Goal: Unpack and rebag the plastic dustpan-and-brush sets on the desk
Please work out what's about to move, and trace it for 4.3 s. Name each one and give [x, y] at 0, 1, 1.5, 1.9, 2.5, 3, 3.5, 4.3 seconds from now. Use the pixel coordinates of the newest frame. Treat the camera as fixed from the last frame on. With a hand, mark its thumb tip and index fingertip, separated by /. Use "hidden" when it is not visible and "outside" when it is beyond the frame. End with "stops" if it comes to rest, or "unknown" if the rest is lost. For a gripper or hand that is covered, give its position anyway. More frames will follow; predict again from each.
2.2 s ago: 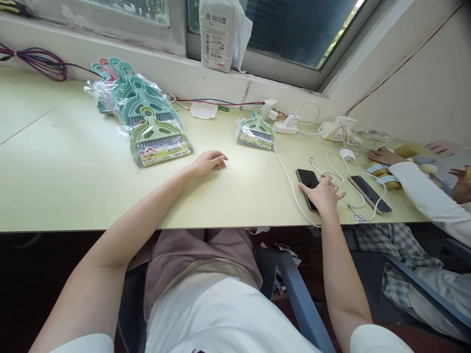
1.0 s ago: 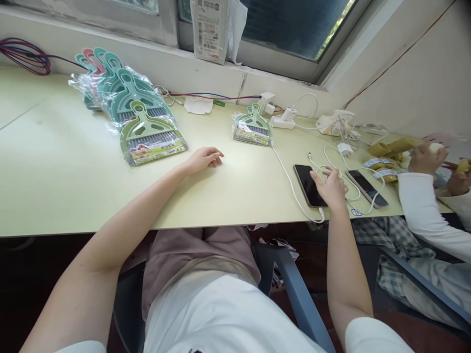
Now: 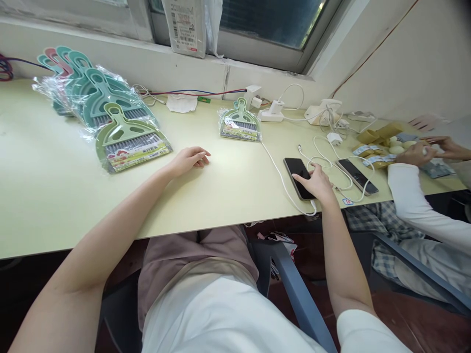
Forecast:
right hand: [293, 175]/[310, 165] [291, 175]/[310, 170] [290, 175]/[308, 171] [290, 175]/[307, 169] [287, 169]/[304, 161] [287, 170]/[305, 163] [287, 168]/[305, 164] [308, 171]/[297, 173]

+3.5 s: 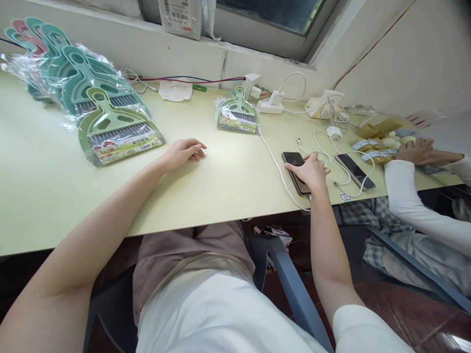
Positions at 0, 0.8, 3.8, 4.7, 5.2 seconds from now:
left hand: [205, 146]/[206, 151] [204, 152]/[204, 149] [198, 151]/[204, 148] [208, 155]/[208, 150] [208, 154]/[208, 152]
right hand: [286, 163]/[303, 159] [307, 166]/[296, 167] [303, 134]/[295, 140] [309, 161]/[310, 160] [297, 167]/[312, 158]

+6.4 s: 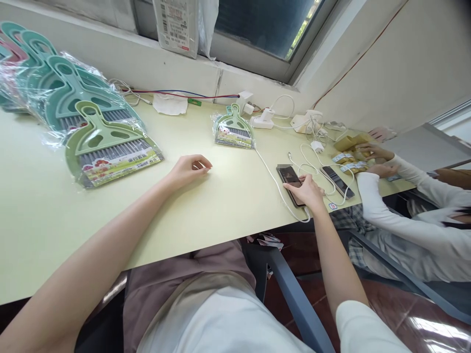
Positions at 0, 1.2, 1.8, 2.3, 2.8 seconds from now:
green plastic dustpan: [109, 144] [121, 149] [171, 164] [184, 169] [188, 148]
green hand brush with grey bristles: [109, 143] [118, 147] [171, 163] [183, 167] [189, 146]
clear plastic bag: [111, 149] [124, 152] [173, 167] [185, 171] [188, 151]
colourful paper label card: [120, 165] [129, 164] [177, 175] [188, 181] [190, 163]
left hand: [210, 171]/[211, 169] [95, 136]/[61, 121] [160, 154]/[151, 154] [165, 145]/[159, 136] [175, 147]/[174, 146]
right hand: [285, 183]/[299, 178] [199, 162]/[187, 165] [195, 158]/[191, 151] [200, 156]/[200, 148] [211, 145]/[213, 137]

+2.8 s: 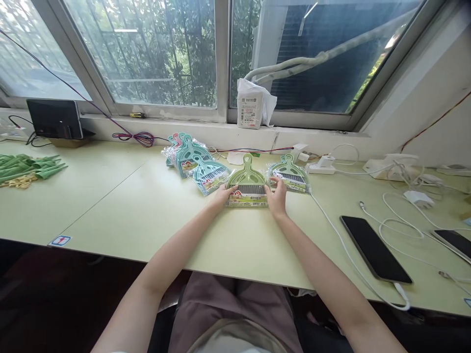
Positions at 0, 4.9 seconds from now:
green plastic dustpan: [247, 186] [236, 181]
green hand brush with grey bristles: [248, 185] [236, 180]
clear plastic bag: [247, 188] [237, 183]
colourful paper label card: [247, 198] [238, 190]
left hand: [239, 185]/[238, 184] [222, 174]/[228, 176]
right hand: [266, 185]/[268, 179] [251, 183]/[246, 178]

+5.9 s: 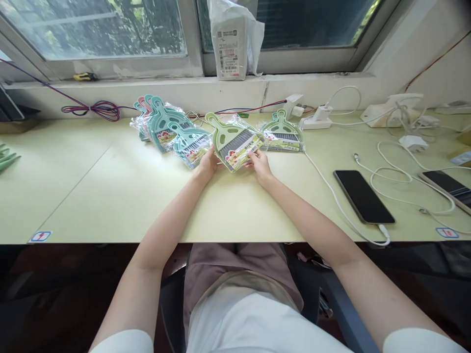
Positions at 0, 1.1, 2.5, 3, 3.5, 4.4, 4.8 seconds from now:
green plastic dustpan: [235, 142] [223, 162] [231, 157] [251, 142] [245, 145] [246, 143] [238, 145]
green hand brush with grey bristles: [235, 140] [224, 161] [231, 155] [251, 140] [246, 144] [247, 143] [240, 145]
clear plastic bag: [236, 144] [220, 164] [217, 161] [207, 158] [197, 151] [173, 132] [173, 132]
colourful paper label card: [244, 152] [237, 160] [243, 157] [263, 141] [258, 144] stops
left hand: [213, 142]/[223, 145] [207, 139]/[203, 140] [209, 144]/[209, 146] [196, 139]/[196, 141] unknown
right hand: [245, 149]/[247, 151] [236, 159]/[239, 158] [242, 153]/[247, 146] [264, 143]/[271, 136] [259, 144]/[266, 138] [261, 144]/[266, 141] [259, 145]/[262, 143]

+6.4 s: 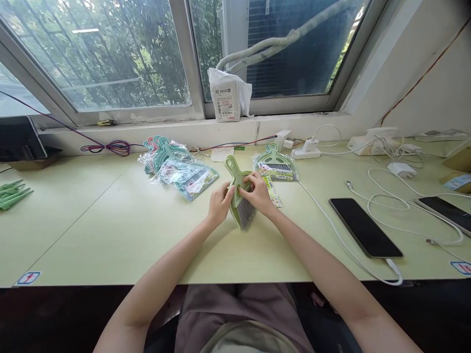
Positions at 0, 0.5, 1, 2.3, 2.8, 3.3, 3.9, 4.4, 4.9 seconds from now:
green plastic dustpan: [240, 198] [239, 194] [229, 195] [229, 198] [230, 199] [225, 195] [224, 198] [237, 201] [246, 211]
green hand brush with grey bristles: [244, 198] [251, 191] [268, 177] [267, 201] [267, 202] [269, 202] [246, 201] [238, 200] [247, 210]
left hand: [235, 186]/[238, 190] [228, 182]/[229, 190] [214, 181]/[206, 189] [212, 182]/[212, 191] [214, 187]/[215, 189] [209, 181]/[212, 181] [219, 182]/[222, 182] [233, 188]/[234, 184] [243, 196]/[239, 196]
right hand: [239, 188]/[242, 186] [248, 183]/[250, 182] [271, 167]/[273, 168] [265, 183]/[263, 184] [268, 185]/[260, 181] [267, 186]/[262, 186] [250, 183]/[247, 179] [244, 185]/[240, 180] [245, 185]/[248, 171]

